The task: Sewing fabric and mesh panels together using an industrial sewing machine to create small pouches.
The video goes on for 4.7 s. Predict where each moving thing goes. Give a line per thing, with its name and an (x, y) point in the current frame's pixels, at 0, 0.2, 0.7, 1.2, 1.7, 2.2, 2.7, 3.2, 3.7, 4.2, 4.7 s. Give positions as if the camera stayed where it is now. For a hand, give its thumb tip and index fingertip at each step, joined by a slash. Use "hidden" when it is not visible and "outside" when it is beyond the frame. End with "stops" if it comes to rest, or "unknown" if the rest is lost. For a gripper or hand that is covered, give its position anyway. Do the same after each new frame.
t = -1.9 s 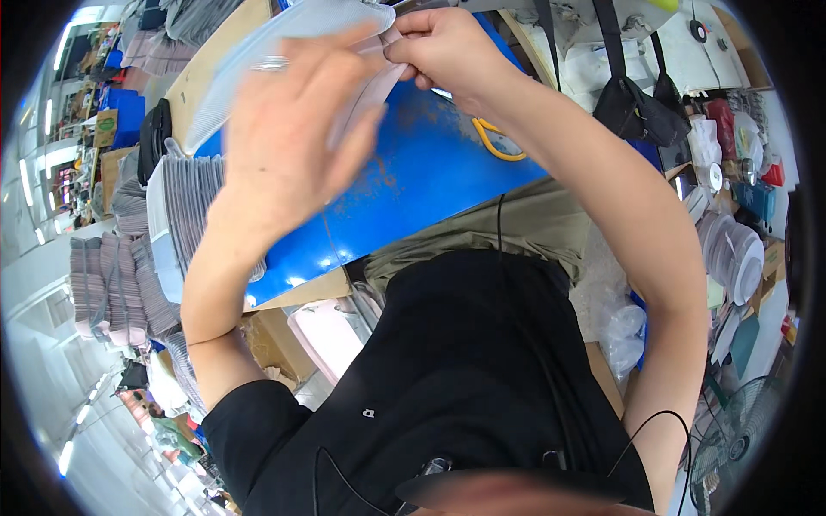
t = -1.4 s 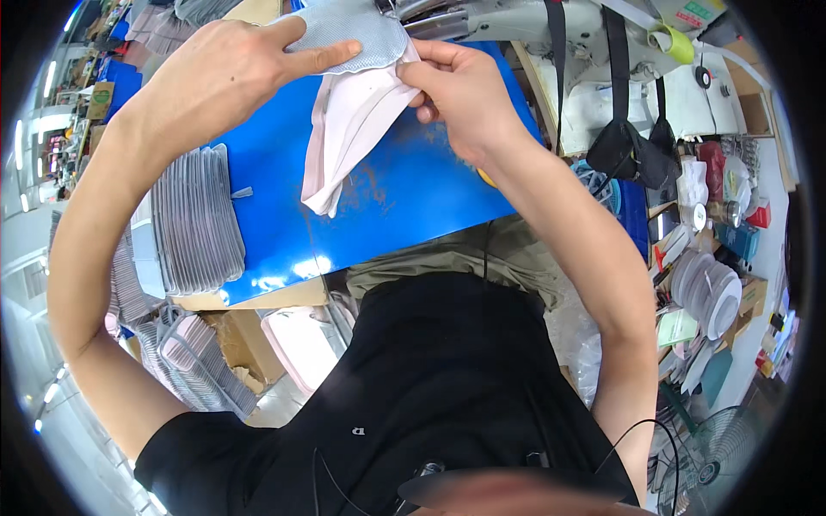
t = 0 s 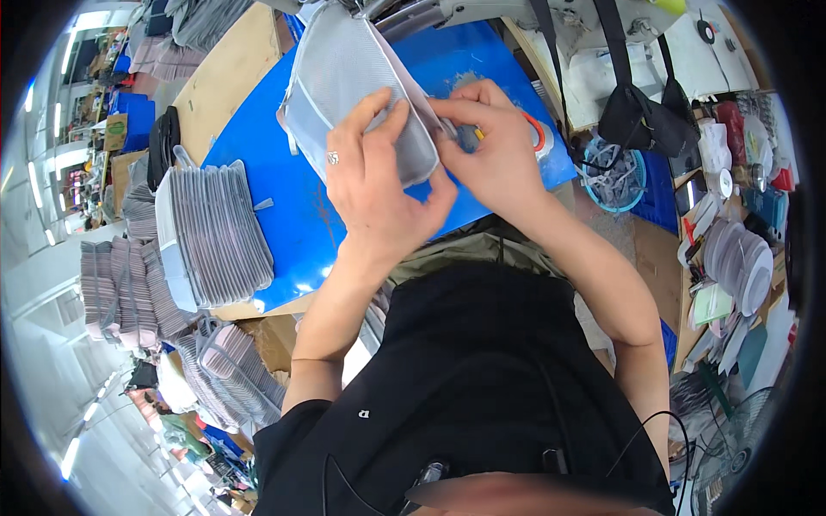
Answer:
sewn grey mesh and pink pouch: (355, 90) (360, 91) (321, 63) (330, 68) (262, 114) (330, 117) (314, 138) (351, 169) (377, 152) (375, 135) (323, 92)
left hand: (431, 152)/(406, 103) (401, 146)/(405, 119) (377, 91)/(389, 60) (403, 121)/(355, 70) (351, 103)/(366, 93) (307, 103)/(332, 45) (282, 78)/(334, 44) (346, 80)/(365, 38) (397, 70)/(374, 44) (446, 202)/(451, 200) (409, 154)/(412, 138)
right hand: (436, 140)/(425, 102) (432, 139)/(426, 125) (387, 70)/(378, 66) (356, 34)/(363, 35) (369, 51)/(374, 52) (370, 62)/(369, 47) (377, 60)/(370, 49) (383, 65)/(378, 48) (417, 103)/(406, 66) (466, 190)/(453, 167) (421, 124)/(405, 109)

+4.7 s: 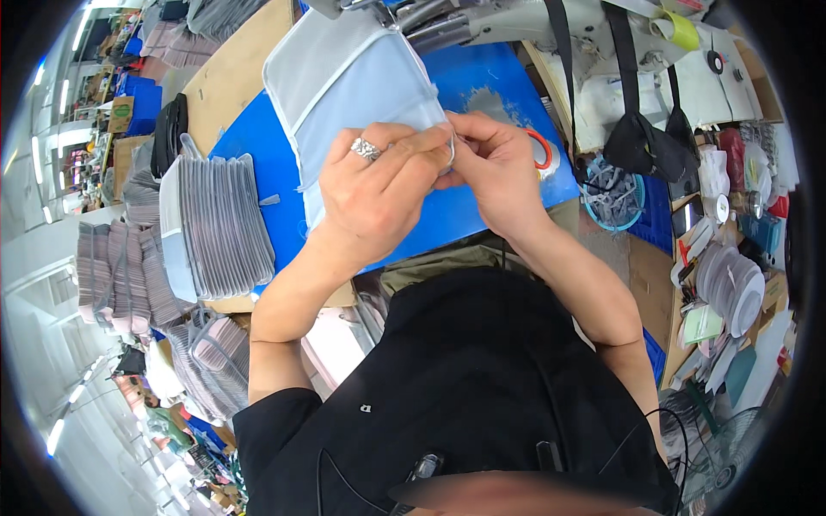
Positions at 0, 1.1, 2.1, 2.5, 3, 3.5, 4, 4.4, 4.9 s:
sewn grey mesh and pink pouch: (351, 97) (336, 102) (333, 93) (284, 101) (304, 112) (400, 104) (385, 130) (371, 132) (373, 126)
left hand: (429, 165)/(435, 150) (297, 99)/(358, 49) (296, 83)/(354, 47) (356, 107)/(354, 82) (400, 110)/(389, 80) (407, 131)/(386, 56) (404, 158)/(386, 124) (395, 153)/(381, 123) (401, 154)/(391, 122)
right hand: (441, 136)/(427, 121) (387, 58)/(396, 55) (396, 53)/(402, 48) (399, 55)/(403, 48) (410, 59)/(411, 56) (470, 148)/(469, 96) (438, 163)/(424, 136) (445, 127)/(433, 115) (445, 186)/(438, 172)

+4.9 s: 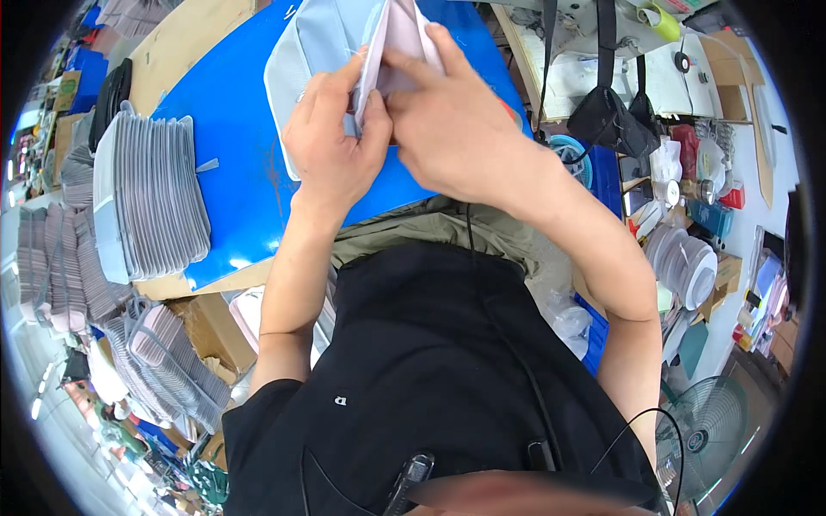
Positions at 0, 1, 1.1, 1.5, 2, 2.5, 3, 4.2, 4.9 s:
sewn grey mesh and pink pouch: (346, 62) (340, 51) (330, 52) (305, 27) (347, 1) (307, 15) (296, 39) (286, 110) (366, 86)
left hand: (374, 94)/(372, 53) (396, 100)/(420, 68) (400, 95)/(428, 65) (383, 68)/(414, 32) (362, 14)/outside (296, 36)/outside (301, 11)/outside (374, 19)/outside (300, 58)/(272, 36)
right hand: (416, 134)/(407, 121) (423, 83)/(416, 68) (423, 82)/(410, 73) (403, 44)/(389, 34) outside outside (385, 13)/(384, 3) outside (411, 53)/(416, 27)

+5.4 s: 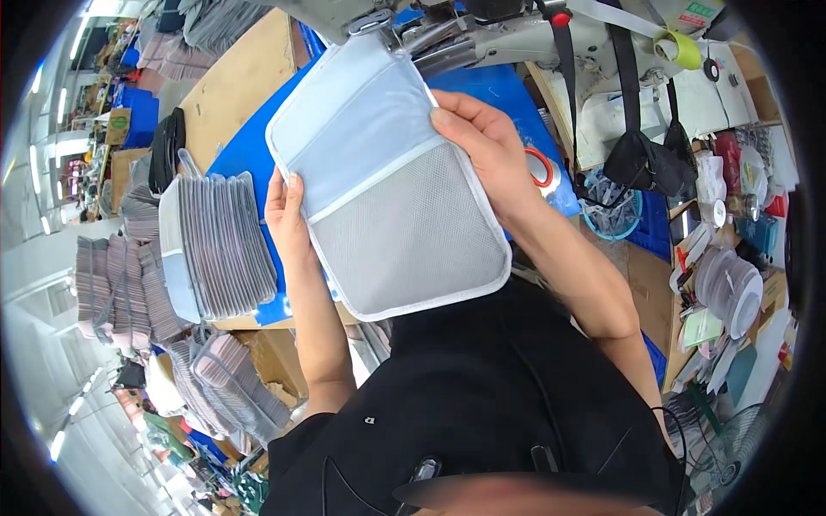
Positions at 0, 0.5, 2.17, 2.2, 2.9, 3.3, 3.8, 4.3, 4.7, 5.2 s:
sewn grey mesh and pink pouch: (385, 181) (367, 159) (315, 100) (313, 98) (311, 106) (323, 153) (341, 153) (349, 152) (317, 121) hidden
red and yellow handled scissors: (534, 168) (534, 168) (534, 168) (534, 168) (534, 168) (534, 168) (496, 169) (411, 144) (480, 193) (487, 208)
left hand: (293, 173)/(286, 155) (289, 166)/(267, 138) (245, 130)/(236, 106) (245, 126)/(237, 102) (267, 147)/(247, 116) (300, 199)/(290, 178) (310, 203)/(294, 182) (311, 196)/(295, 177) (278, 155)/(265, 136) (284, 58)/(275, 50)
right hand: (437, 110)/(413, 98) (504, 50)/(488, 52) (459, 76)/(441, 63) (476, 69)/(458, 55) unknown

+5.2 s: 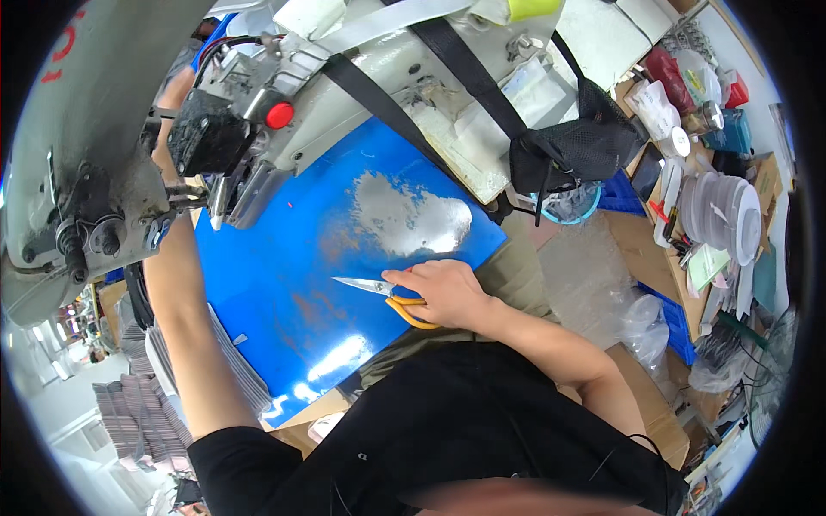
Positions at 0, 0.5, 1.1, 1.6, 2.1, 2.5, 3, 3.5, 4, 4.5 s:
red and yellow handled scissors: (391, 293) (372, 271) (382, 215) (320, 303) stops
pink fabric pouch panel: hidden hidden (364, 434) (322, 374) (348, 337) (340, 344) (308, 322) (306, 294) (305, 323) (324, 336)
grey mesh pocket panel: hidden hidden hidden hidden (174, 405) (176, 381) (369, 385) (358, 347) (333, 370) (342, 384)
left hand: (190, 190)/(181, 184) (254, 367)/(240, 355) (380, 423)/(377, 430) (267, 339)/(269, 333) (174, 389)/(161, 393) (204, 424)/(187, 406) (296, 359)/(291, 347) (283, 320)/(279, 313) (276, 365)/(270, 365) (294, 388)/(286, 391)
right hand: (400, 302)/(390, 276) (394, 268)/(400, 243) (411, 203)/(392, 181) (343, 342)/(309, 323) (328, 265)/(341, 256) (277, 244)/(286, 239) (349, 330)/(360, 324) (334, 296)/(336, 284) (346, 316)/(347, 305) (367, 314)/(364, 308)

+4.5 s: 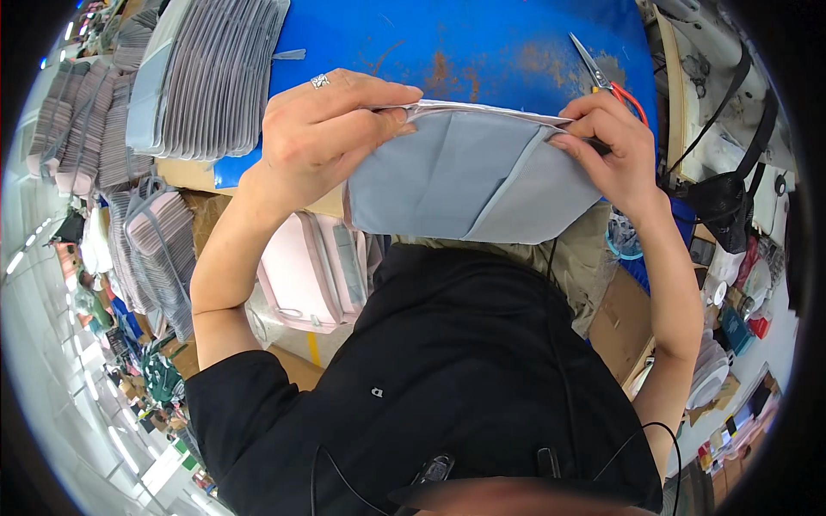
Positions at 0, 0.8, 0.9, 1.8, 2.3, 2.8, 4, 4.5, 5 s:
pink fabric pouch panel: (484, 111) (478, 116) (478, 116) (459, 83) (471, 98) (474, 103) (485, 92) (468, 89) (497, 38)
grey mesh pocket panel: (467, 177) (468, 183) (468, 183) (455, 164) (461, 172) (463, 178) (469, 162) (470, 161) (501, 119)
left hand: (393, 127)/(388, 120) (393, 146)/(388, 143) (394, 148)/(399, 135) (381, 89)/(383, 86) (387, 123)/(392, 112) (389, 131)/(395, 120) (363, 91)/(357, 92) (372, 81)/(365, 80) outside
right hand: (561, 139)/(572, 131) (556, 139)/(575, 134) (553, 139)/(574, 133) (527, 114)/(554, 114) (537, 120)/(560, 117) (539, 124)/(563, 121) (541, 122)/(564, 123) (527, 110)/(546, 107) (573, 100)/(572, 86)

